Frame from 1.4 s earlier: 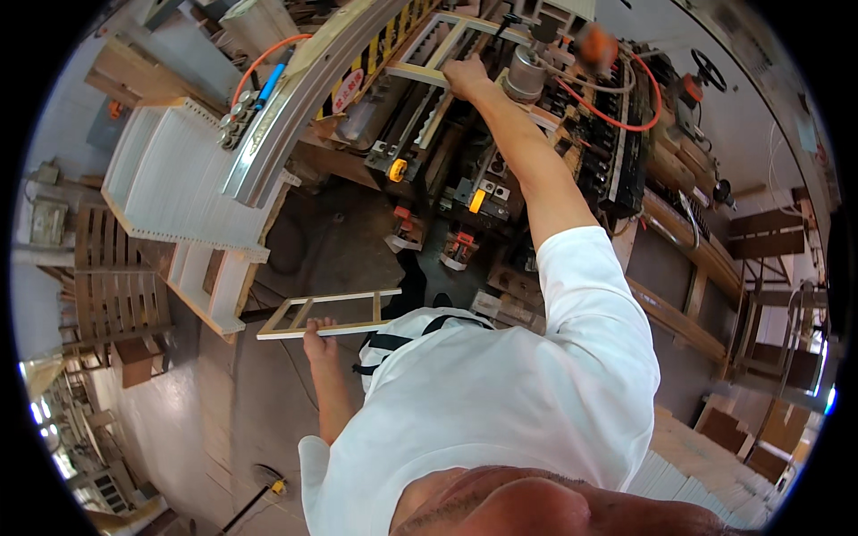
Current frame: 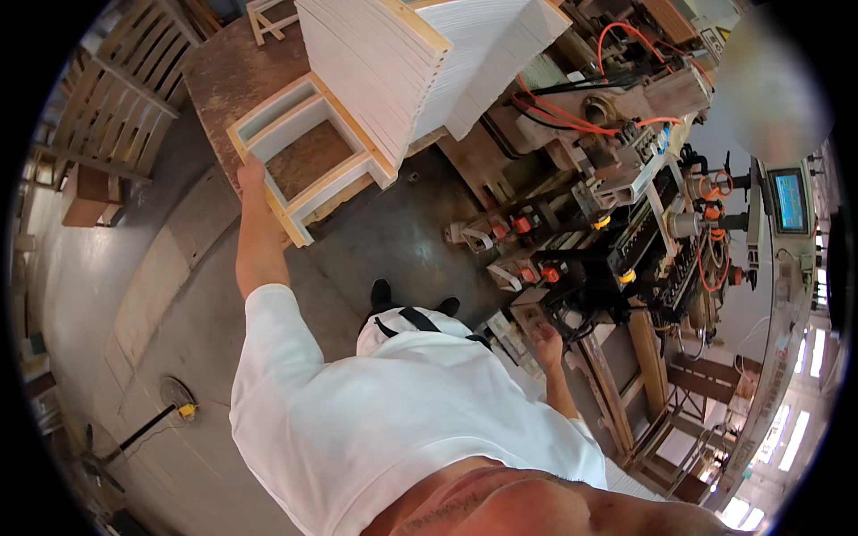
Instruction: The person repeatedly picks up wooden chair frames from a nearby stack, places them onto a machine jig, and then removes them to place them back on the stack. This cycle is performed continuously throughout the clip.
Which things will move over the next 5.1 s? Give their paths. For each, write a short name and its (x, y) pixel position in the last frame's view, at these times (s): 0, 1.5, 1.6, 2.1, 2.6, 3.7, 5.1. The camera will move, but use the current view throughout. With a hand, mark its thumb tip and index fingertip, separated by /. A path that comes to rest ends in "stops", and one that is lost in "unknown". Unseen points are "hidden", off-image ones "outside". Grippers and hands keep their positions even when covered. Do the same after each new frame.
wooden chair frame: hidden (551, 461) (558, 458) (614, 349) (630, 267) (632, 231) (633, 228)
left hand: (246, 154)/(249, 165) (506, 352)/(511, 341) (509, 356)/(514, 345) (585, 322)/(587, 325) (590, 232)/(592, 236) (585, 197)/(586, 199) (591, 203)/(592, 203)
right hand: (537, 328)/(545, 320) (516, 455)/(519, 459) (522, 458)/(529, 460) (568, 385)/(584, 378) (598, 310)/(611, 300) (605, 274)/(614, 261) (609, 273)/(618, 259)

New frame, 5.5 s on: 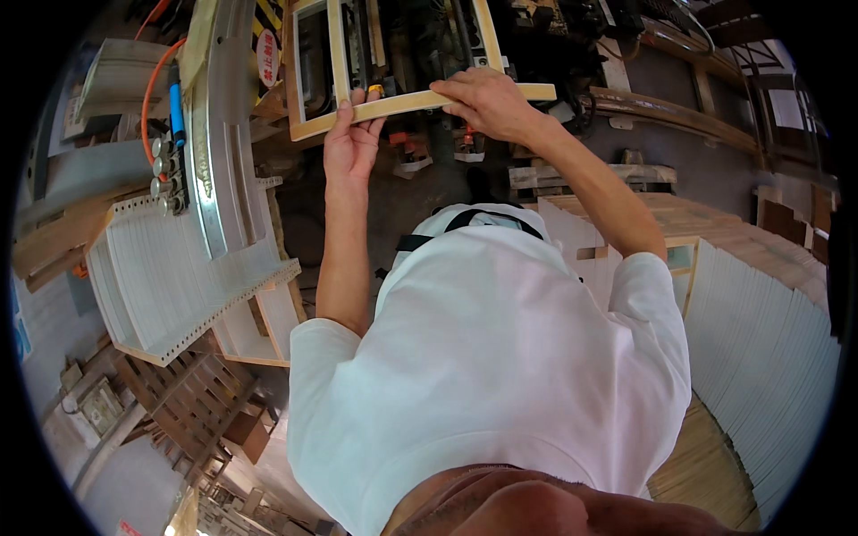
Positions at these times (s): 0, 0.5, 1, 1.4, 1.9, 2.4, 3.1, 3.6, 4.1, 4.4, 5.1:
wooden chair frame: outside outside outside outside outside outside (415, 95) (399, 205) (386, 259) (388, 260) (370, 339)
wooden chair frame: (402, 47) outside outside outside outside outside outside outside outside stops
left hand: (342, 102)/(352, 92) (323, 34)/(337, 29) (364, 1)/(391, 1) (352, 5)/outside (392, 26)/(400, 22) (388, 23)/(391, 23) (407, 176)/(415, 165) (385, 275)/(392, 264) (379, 279)/(381, 275) (378, 287)/(379, 284) (381, 374)/(382, 366)
right hand: (452, 105)/(439, 84) (408, 15)/(398, 6) outside outside outside outside outside outside outside outside outside

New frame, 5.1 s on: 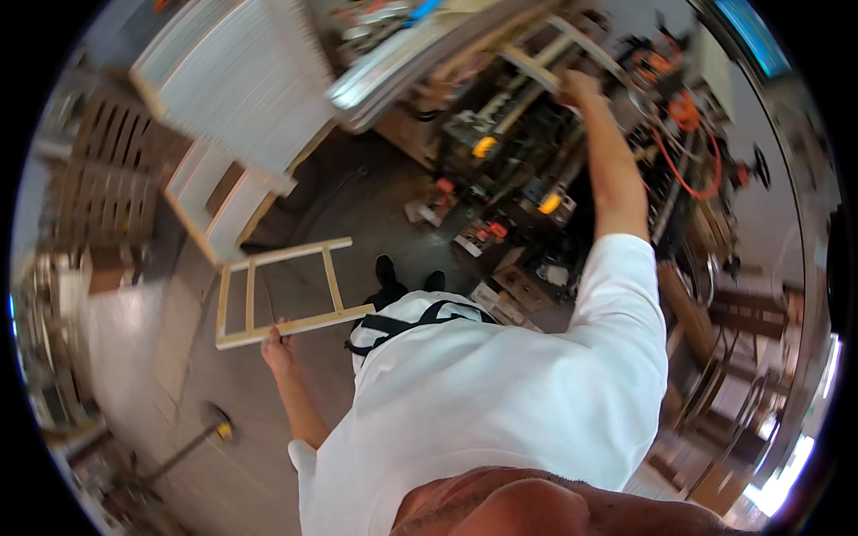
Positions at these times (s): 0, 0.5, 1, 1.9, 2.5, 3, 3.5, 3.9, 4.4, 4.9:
wooden chair frame: (288, 292) (184, 280) (226, 185) stops
wooden chair frame: (574, 70) (576, 73) (588, 90) stops
wooden chair frame: hidden hidden hidden (509, 453) (522, 449) (543, 405) (512, 204) (527, 150) (549, 146) (591, 92)
left hand: (270, 326)/(274, 322) (157, 329)/(160, 318) (187, 199)/(189, 208) (242, 191)/(237, 183) (407, 284)/(413, 270) (462, 316)/(471, 309) (447, 175)/(460, 183) (454, 134)/(465, 139) (453, 122)/(464, 128) (513, 81)/(522, 86)
right hand: (565, 99)/(568, 85) (517, 81)/(525, 70) (445, 316)/(451, 308) (426, 338)/(437, 328) (485, 431)/(496, 436) (488, 402)/(507, 403) (478, 270)/(494, 254) (501, 213)/(514, 197) (510, 202)/(521, 185) (562, 116)/(563, 112)

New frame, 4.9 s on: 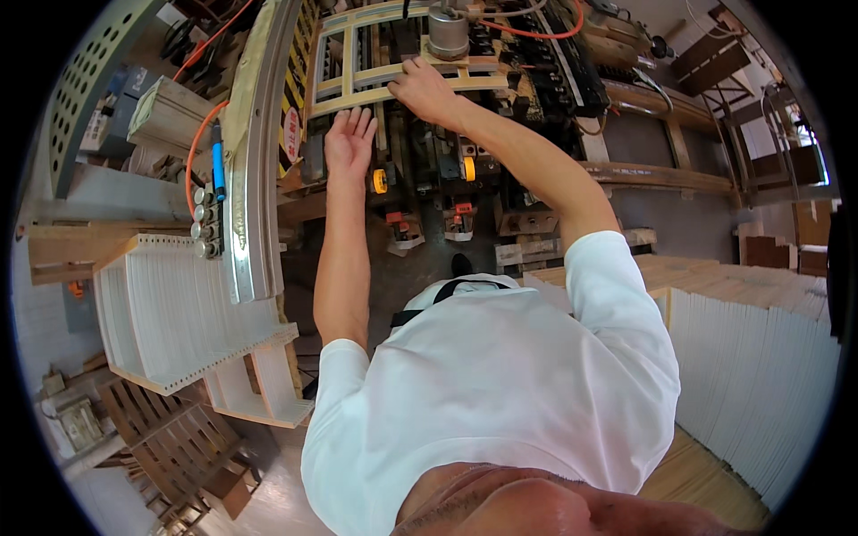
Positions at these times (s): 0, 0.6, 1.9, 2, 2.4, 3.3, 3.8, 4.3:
wooden chair frame: (395, 46) (393, 44) (396, 308) (396, 326) (381, 335) (372, 380) (297, 464) (255, 371)
wooden chair frame: (399, 56) (392, 33) (385, 54) (385, 54) (390, 49) (384, 42) (383, 60) (398, 63)
left hand: (344, 112)/(355, 106) (357, 84)/(384, 76) (373, 354)/(386, 345) (369, 357)/(380, 353) (361, 348)/(368, 347) (369, 407)/(372, 404) (310, 513)/(307, 503) (235, 417)/(242, 410)
right hand: (405, 95)/(403, 90) (392, 75)/(384, 68) (387, 69)/(381, 65) (386, 69)/(382, 66) (387, 72)/(378, 69) (389, 70)/(384, 63) (361, 74)/(364, 53) (463, 318)/(460, 306)

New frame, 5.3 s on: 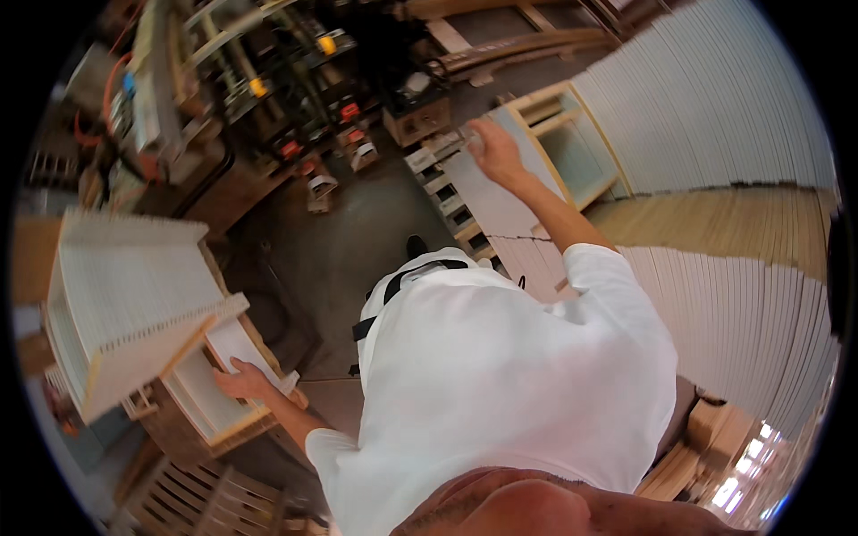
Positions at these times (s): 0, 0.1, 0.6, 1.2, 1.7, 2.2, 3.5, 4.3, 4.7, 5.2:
wooden chair frame: (241, 19) (241, 19) (241, 19) (241, 19) (241, 19) (241, 19) (241, 19) (241, 19) (241, 21) (283, 93)
wooden chair frame: (566, 147) (566, 147) (561, 133) (369, 58) (264, 50) (265, 33) (265, 19) outside outside (231, 1)
left hand: (233, 356)/(216, 365) (242, 330)/(225, 336) (398, 188)/(386, 177) (315, 120)/(330, 112) (244, 111)/(254, 103) (241, 107)/(249, 98) (232, 93)/(242, 87) (232, 42)/(252, 47) (232, 57)/(250, 46) (283, 164)/(301, 145)
right hand: (472, 146)/(474, 129) (514, 143)/(523, 128) (549, 170)/(554, 158) (402, 125)/(394, 102) (314, 91)/(306, 76) (309, 79)/(300, 68) (301, 62)/(290, 52) (253, 21)/(252, 21) stops

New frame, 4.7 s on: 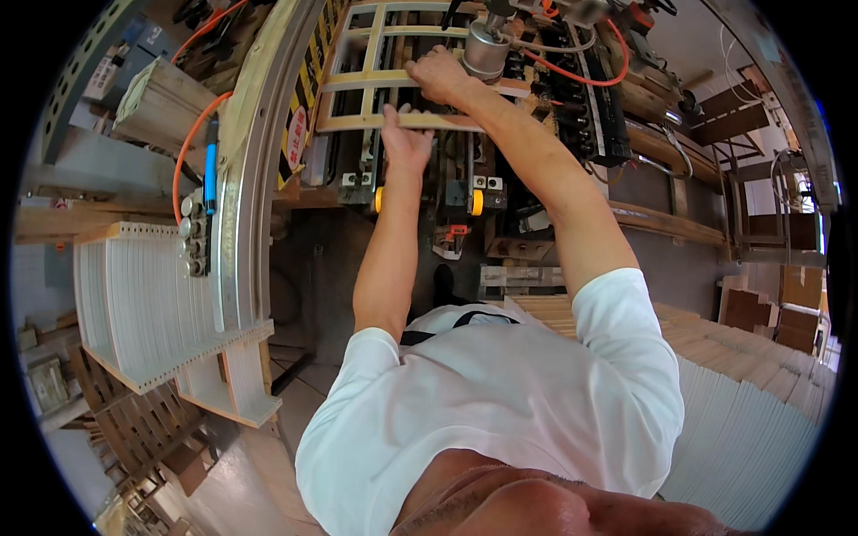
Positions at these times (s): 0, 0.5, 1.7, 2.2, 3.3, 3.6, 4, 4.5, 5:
wooden chair frame: (413, 80) (399, 267) (358, 343) (345, 392) (220, 347) (217, 360) stops
wooden chair frame: (418, 43) (418, 44) (412, 46) (422, 44) (424, 82) stops
wooden chair frame: (591, 397) (591, 397) (591, 397) (591, 397) (591, 397) (591, 397) (591, 397) (598, 392) (572, 358)
left hand: (383, 108)/(410, 102) (363, 313)/(389, 305) (337, 350)/(345, 351) (328, 410)/(334, 407) (193, 390)/(202, 391) (208, 378)/(195, 381) (235, 359)/(225, 352) (279, 348)/(262, 341) (473, 365)/(476, 343)
right hand: (428, 84)/(421, 74) (427, 78)/(421, 73) (418, 77)/(411, 75) (419, 75)/(417, 70) (442, 328)/(443, 321) (474, 349)/(479, 343) (451, 360)/(454, 344) (559, 400)/(566, 401) (534, 390)/(547, 380)

